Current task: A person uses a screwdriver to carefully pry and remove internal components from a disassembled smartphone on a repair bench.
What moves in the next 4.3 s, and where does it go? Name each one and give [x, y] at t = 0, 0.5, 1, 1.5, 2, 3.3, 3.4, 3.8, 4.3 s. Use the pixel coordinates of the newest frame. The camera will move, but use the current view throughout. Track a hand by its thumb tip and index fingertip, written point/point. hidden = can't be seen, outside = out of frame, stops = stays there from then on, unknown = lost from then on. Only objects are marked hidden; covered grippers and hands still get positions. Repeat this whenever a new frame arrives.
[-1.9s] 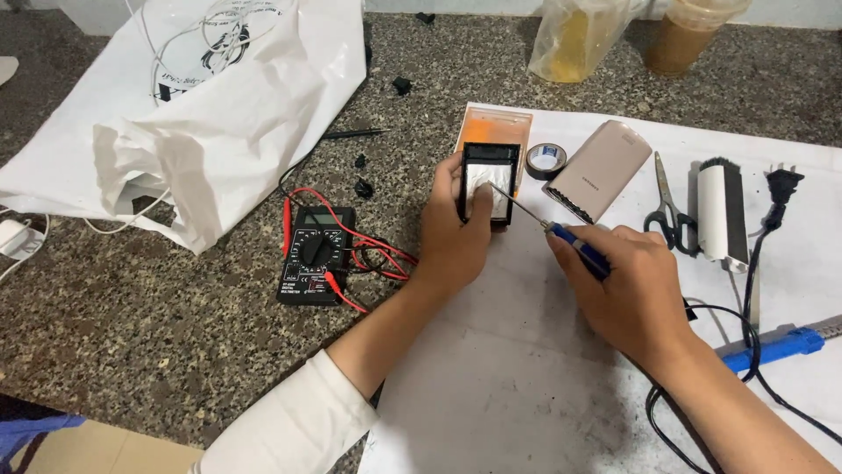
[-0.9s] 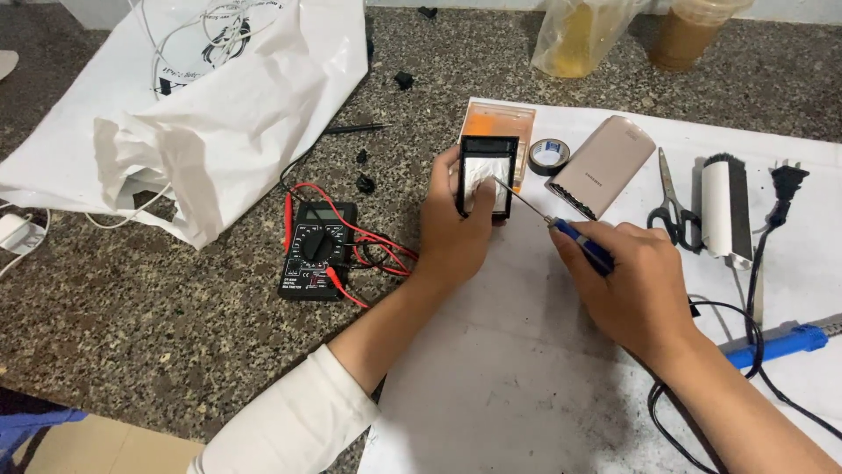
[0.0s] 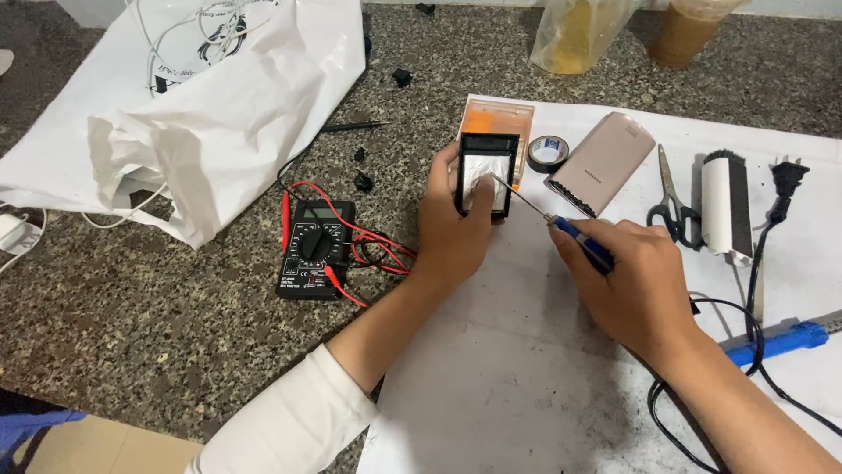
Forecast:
left hand: [485, 177]/[472, 145] [488, 178]/[468, 145] [495, 188]/[468, 144] [492, 184]/[461, 143] [484, 178]/[463, 143] [458, 171]/[460, 143] [455, 172]/[460, 144] stops

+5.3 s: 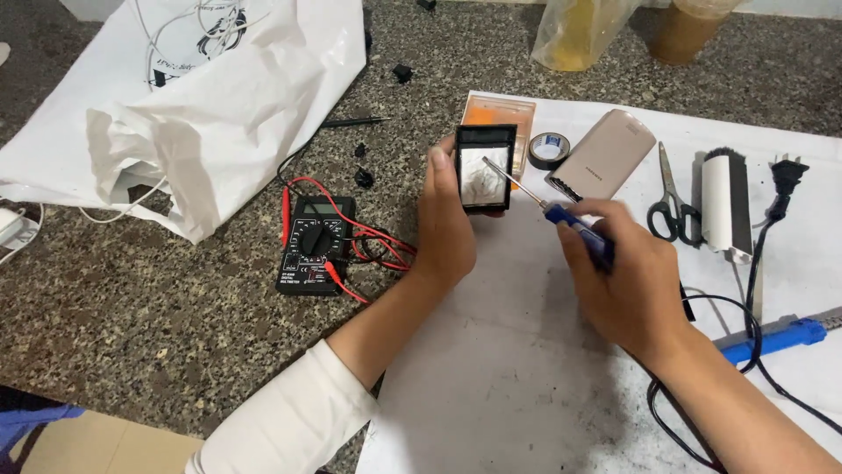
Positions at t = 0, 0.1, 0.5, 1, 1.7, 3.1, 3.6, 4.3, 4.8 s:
black phone body with silver battery: [484, 167] [482, 167] [480, 165] [493, 167] [491, 159] [496, 158] stops
left hand: [431, 152]/[473, 135] [431, 155]/[473, 137] [433, 155]/[463, 136] [469, 180]/[475, 137] [495, 188]/[468, 126] [493, 193]/[459, 119] [495, 191]/[479, 133] [495, 191]/[479, 131] [493, 191]/[469, 128]
right hand: [568, 233]/[570, 212] [566, 233]/[573, 214] [559, 235]/[569, 227] [561, 234]/[564, 229] [562, 231]/[573, 226] [562, 230]/[576, 230] [562, 231]/[573, 227] [558, 234]/[567, 227] [556, 234]/[565, 232]

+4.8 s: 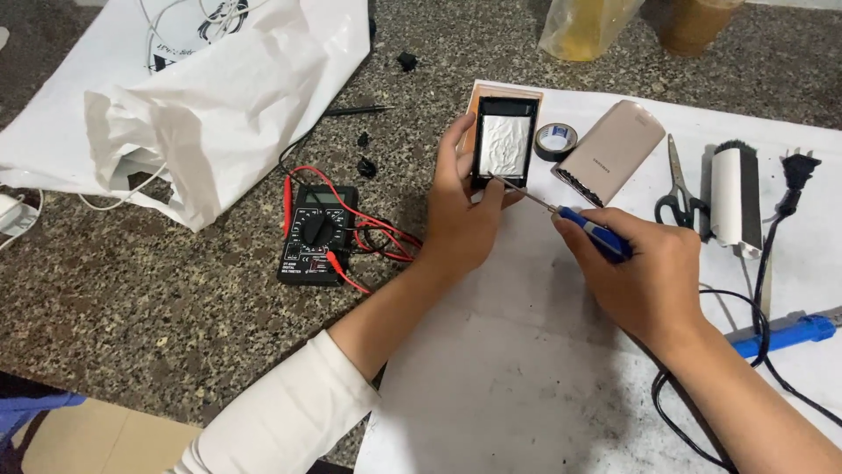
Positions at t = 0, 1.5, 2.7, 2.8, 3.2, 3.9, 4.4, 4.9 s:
left hand: [498, 181]/[474, 117] [497, 177]/[472, 116] [489, 182]/[475, 119] [489, 182]/[477, 120] [488, 182]/[480, 122] [486, 186]/[483, 125] [482, 181]/[480, 128] [477, 181]/[476, 129]

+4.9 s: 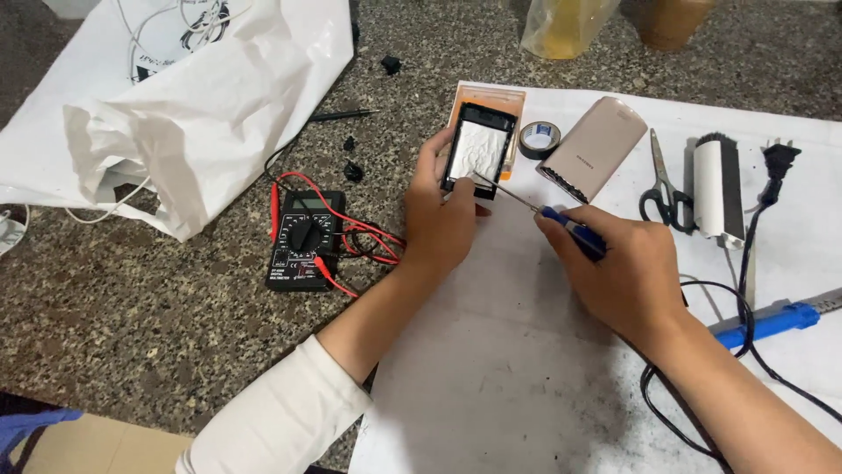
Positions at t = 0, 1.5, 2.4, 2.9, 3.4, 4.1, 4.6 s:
black phone body with silver battery: [478, 151] [496, 165] [481, 154] [486, 161] [493, 167] [486, 164] [485, 164]
blue-handled screwdriver: [546, 213] [561, 248] [559, 250] [560, 249] [566, 247] [567, 255] [565, 255]
left hand: [462, 180]/[460, 128] [501, 170]/[487, 152] [469, 160]/[465, 149] [485, 169]/[470, 150] [503, 165]/[483, 154] [471, 163]/[472, 151] [468, 164]/[471, 151]
right hand: [552, 218]/[559, 220] [541, 245]/[539, 227] [539, 242]/[527, 214] [541, 243]/[528, 216] [547, 239]/[534, 215] [547, 245]/[535, 224] [544, 248]/[533, 223]

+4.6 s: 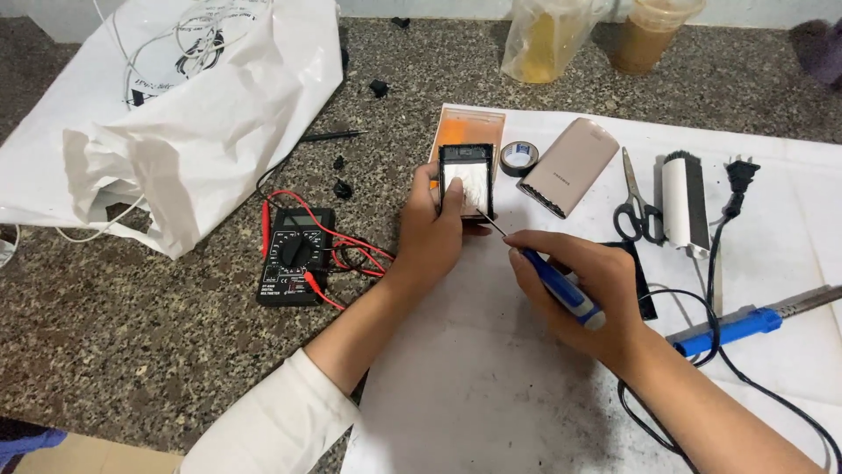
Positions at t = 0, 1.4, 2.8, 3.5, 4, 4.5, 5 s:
left hand: [449, 181]/[452, 169] [471, 181]/[466, 171] [469, 167]/[471, 202] [477, 183]/[478, 182] [469, 199]/[476, 176] [469, 190]/[476, 172] [468, 179]/[473, 174]

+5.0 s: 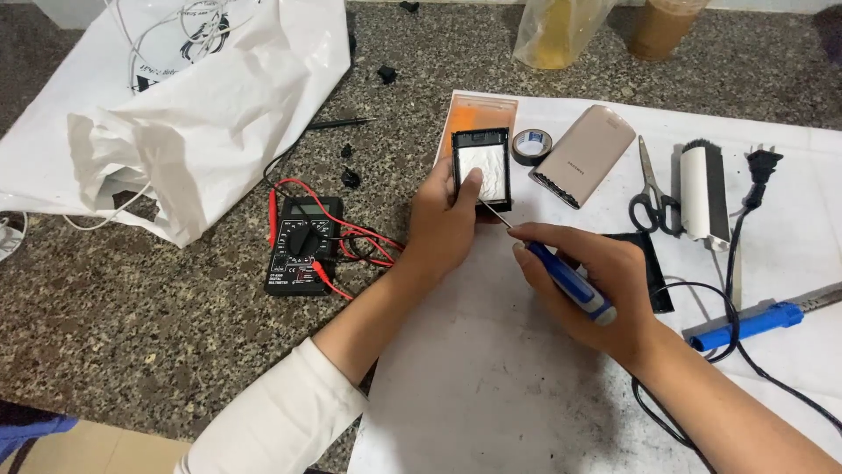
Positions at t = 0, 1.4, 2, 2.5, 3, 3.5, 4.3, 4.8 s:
left hand: [477, 166]/[482, 162] [471, 163]/[470, 158] [463, 160]/[472, 162] [478, 169]/[469, 160] [469, 167]/[466, 163] [475, 167]/[471, 162] [466, 166]/[465, 161] [463, 166]/[454, 153]
right hand: [525, 253]/[514, 226] [523, 248]/[515, 220] [519, 258]/[512, 227] [519, 255]/[512, 223] [521, 254]/[509, 228] [521, 251]/[530, 221] [522, 252]/[533, 234] [520, 250]/[533, 229]

